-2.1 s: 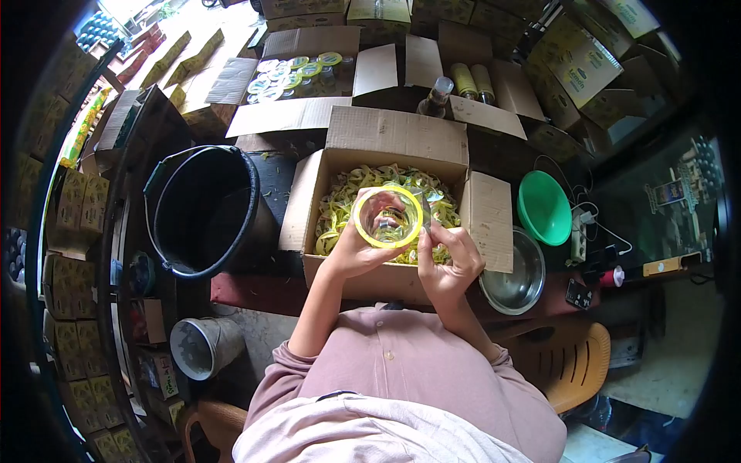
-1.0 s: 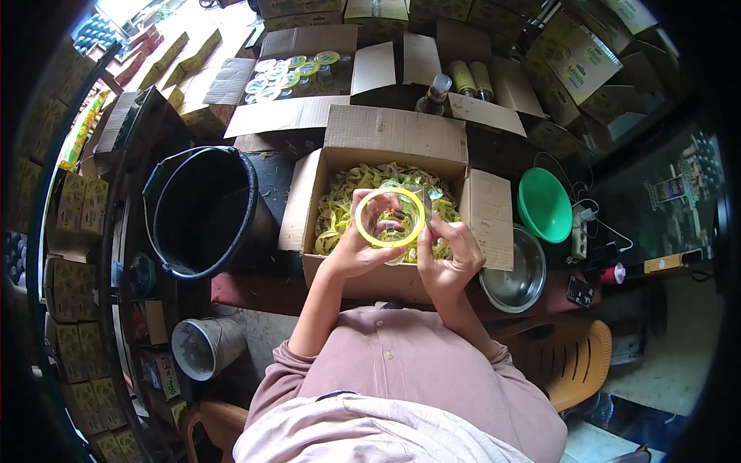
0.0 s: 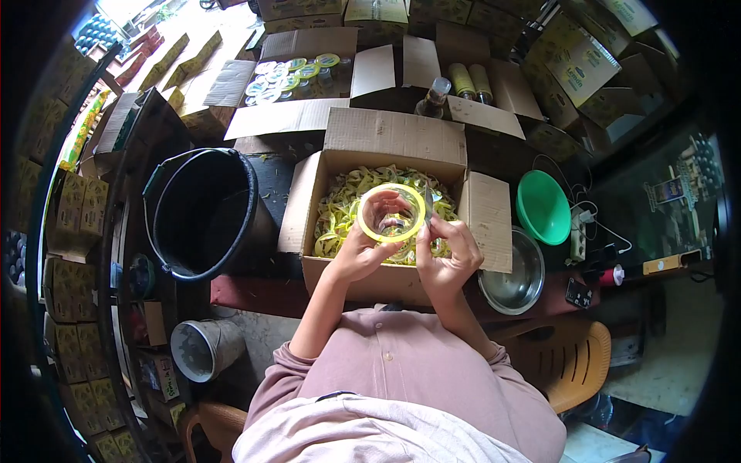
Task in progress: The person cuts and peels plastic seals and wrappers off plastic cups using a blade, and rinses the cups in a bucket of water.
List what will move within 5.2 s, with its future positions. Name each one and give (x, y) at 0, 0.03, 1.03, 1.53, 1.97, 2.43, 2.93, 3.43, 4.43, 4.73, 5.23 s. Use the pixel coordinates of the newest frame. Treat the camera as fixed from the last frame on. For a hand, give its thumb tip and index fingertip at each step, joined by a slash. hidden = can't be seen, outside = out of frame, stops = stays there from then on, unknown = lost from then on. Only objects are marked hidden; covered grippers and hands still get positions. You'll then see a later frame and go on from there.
clear plastic cup with yellow rim: (391, 214) (391, 214) (390, 216) (391, 217) (394, 226) (388, 226) (381, 227) (383, 226) (378, 218) (386, 230) (385, 229)
small metal blade: (428, 200) (428, 201) (425, 205) (430, 203) (424, 196) (424, 210) (432, 205) (419, 208) (537, 213) hidden hidden
left hand: (403, 242)/(394, 192) (403, 243)/(395, 193) (409, 245)/(396, 197) (408, 247)/(400, 199) (408, 256)/(403, 205) (403, 254)/(398, 203) (398, 249)/(394, 199) (383, 240)/(381, 194) (394, 243)/(381, 190) (399, 257)/(387, 198) (398, 256)/(387, 201)
right hand: (426, 227)/(430, 216) (427, 227)/(431, 216) (426, 227)/(429, 211) (429, 227)/(433, 215) (426, 221)/(429, 206) (424, 232)/(428, 222) (429, 228)/(435, 216) (420, 229)/(424, 212) (524, 225)/(540, 216) (512, 267)/(511, 263) (492, 268)/(498, 265)

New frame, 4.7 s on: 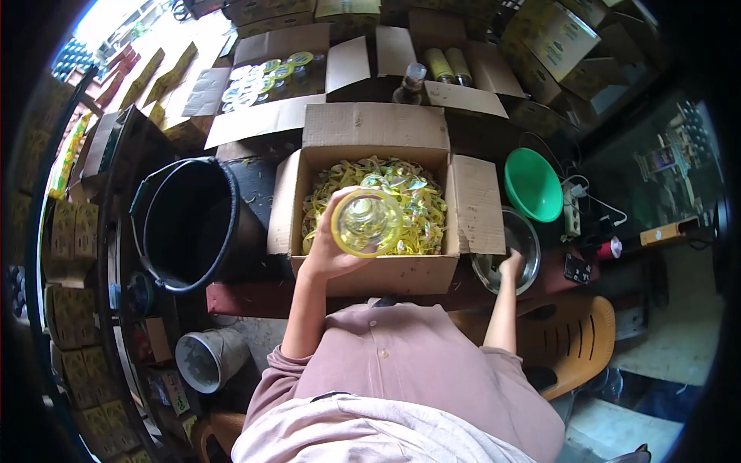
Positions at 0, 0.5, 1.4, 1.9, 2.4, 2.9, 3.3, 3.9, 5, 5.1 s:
clear plastic cup with yellow rim: (366, 222) (365, 221) (368, 223) (366, 222) (369, 224) (368, 220) (371, 215) (361, 207) (342, 198) (336, 197)
left hand: (383, 248)/(364, 190) (382, 247)/(365, 193) (383, 250)/(372, 195) (381, 249)/(366, 194) (383, 250)/(371, 197) (379, 246)/(367, 189) (378, 242)/(369, 192) (373, 235)/(355, 191) (353, 219)/(339, 184) (347, 217)/(333, 183)
right hand: (507, 249)/(504, 245) (486, 252)/(492, 248) (487, 255)/(491, 243) (487, 249)/(492, 243) (500, 243)/(502, 241) (512, 248)/(514, 254) (528, 231)/(526, 225) (358, 218)/(357, 210) (391, 196)/(387, 195) (396, 190)/(393, 186)

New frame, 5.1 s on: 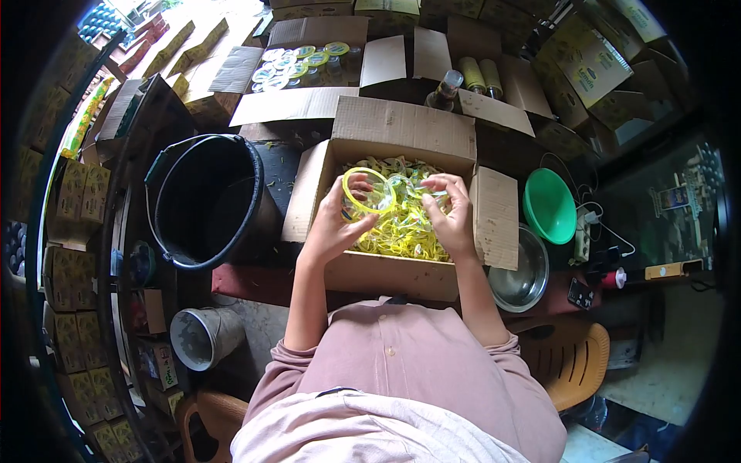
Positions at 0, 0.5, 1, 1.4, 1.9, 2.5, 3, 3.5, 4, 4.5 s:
clear plastic cup with yellow rim: (367, 193) (358, 194) (359, 194) (358, 193) (365, 194) (242, 158) (213, 177) (231, 151) (452, 74) (463, 85)
left hand: (376, 215)/(366, 179) (367, 214)/(357, 179) (368, 214)/(358, 179) (368, 214)/(357, 179) (377, 218)/(362, 175) (302, 276)/(305, 235) (184, 234)/(172, 229) (182, 234)/(171, 229) (183, 231)/(177, 228) (185, 229)/(177, 227)
right hand: (428, 195)/(425, 190) (427, 202)/(428, 198) (428, 204)/(428, 199) (435, 208)/(430, 200) (410, 198)/(408, 179) (268, 165)/(274, 126) (229, 189)/(214, 160) (249, 169)/(242, 136) (457, 70)/(464, 58) (467, 78)/(479, 75)

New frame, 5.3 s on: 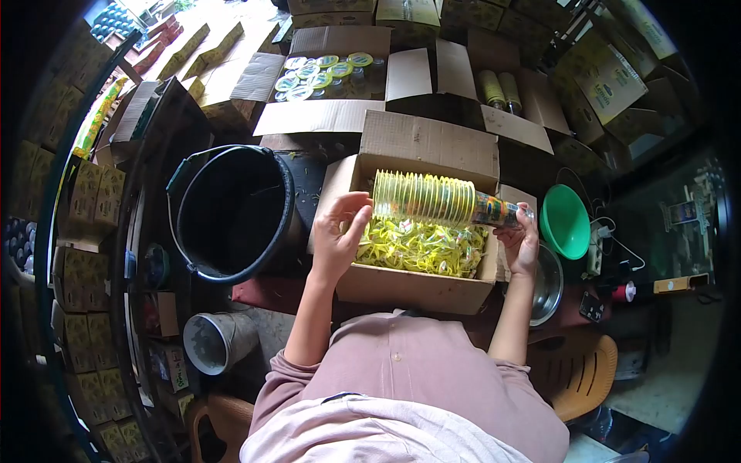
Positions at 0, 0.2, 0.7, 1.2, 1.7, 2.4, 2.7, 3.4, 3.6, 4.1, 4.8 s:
left hand: (369, 208)/(367, 199) (377, 218)/(371, 207) (376, 218)/(385, 207) (374, 216)/(382, 206) (385, 213)/(377, 200) (382, 214)/(391, 206) (384, 214)/(393, 206) (400, 213)/(398, 204) (399, 217)/(408, 211) (401, 219)/(410, 215) (412, 219)/(413, 212)
right hand: (521, 213)/(518, 203) (522, 220)/(519, 209) (522, 220)/(521, 211) (522, 220)/(520, 213) (516, 222)/(515, 215) (515, 221)/(514, 213) (516, 222)/(515, 213) (517, 225)/(516, 217) (515, 225)/(514, 217) (514, 225)/(513, 217) (509, 224)/(509, 218)

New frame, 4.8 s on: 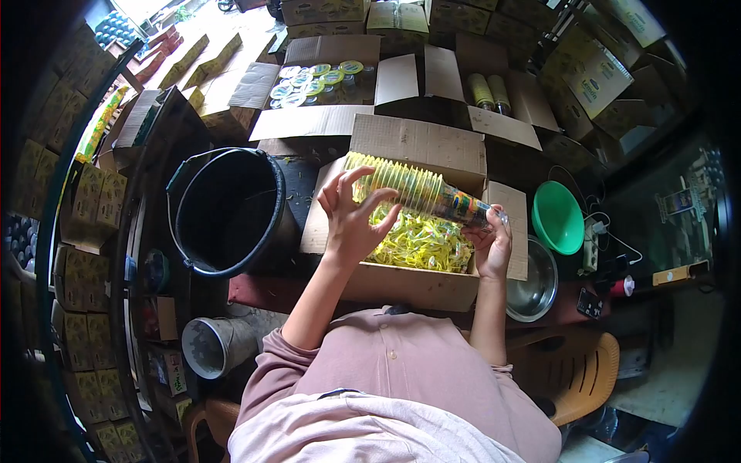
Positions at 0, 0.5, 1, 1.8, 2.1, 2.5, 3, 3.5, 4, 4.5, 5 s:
clear plastic cup with yellow rim: (468, 208) (466, 210) (464, 209) (461, 208) (488, 200) (491, 100) (450, 95) stops
stack of nested yellow-rimmed cups: (408, 188) (404, 189) (404, 186) (400, 185) (433, 171) (458, 97) (441, 110) stops
sealed cup with yellow lemon lid: hidden hidden hidden hidden hidden (348, 92) (348, 92) (348, 92) (347, 95) (351, 81) (317, 189)
left hand: (393, 209)/(393, 201) (394, 216)/(406, 213) (405, 216)/(405, 208) (411, 219)/(423, 210) (323, 203)/(319, 196) (207, 235)/(194, 230) (210, 230)/(203, 231) (212, 233)/(204, 239) (212, 221)/(204, 223) (206, 237)/(203, 240) (278, 202)/(316, 181)
right hand: (491, 213)/(492, 207) (489, 213)/(490, 207) (489, 213)/(489, 205) (486, 212)/(486, 204) (510, 205)/(510, 202) (502, 96)/(513, 96) (444, 88)/(459, 83) (392, 59)/(400, 47) (343, 85)/(343, 73) (351, 77)/(351, 64) (334, 236)/(322, 231)

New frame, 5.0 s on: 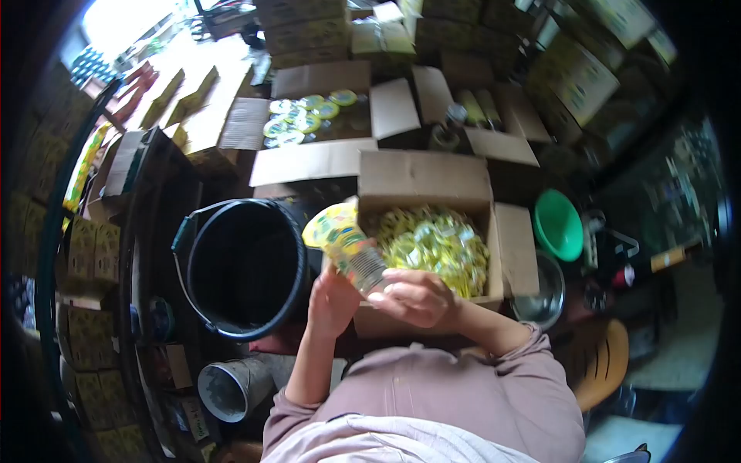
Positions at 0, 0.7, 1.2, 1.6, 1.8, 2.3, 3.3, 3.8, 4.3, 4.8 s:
small metal blade: hidden hidden (549, 292) (287, 267) (214, 281) (211, 282) (234, 290) (231, 293) (234, 289) (242, 288)
sealed cup with yellow lemon lid: (351, 249) (225, 295) (228, 278) (233, 280) (233, 278) (236, 280) (243, 289) (244, 290) (247, 290) (251, 288)
left hand: (321, 273)/(348, 240) (215, 289)/(208, 271) (240, 284)/(231, 272) (249, 286)/(218, 269) (248, 285)/(213, 268) (250, 287)/(213, 269) (252, 307)/(235, 277) (251, 310)/(234, 278) (255, 310)/(238, 280) (257, 306)/(242, 278)
right hand: (381, 298)/(375, 300) (517, 298)/(521, 297) (544, 296)/(553, 295) (306, 271)/(290, 251) (242, 287)/(220, 276) (239, 288)/(215, 284) (260, 280)/(236, 289) (253, 285)/(232, 295) (257, 284)/(238, 295) (261, 279)/(248, 288)

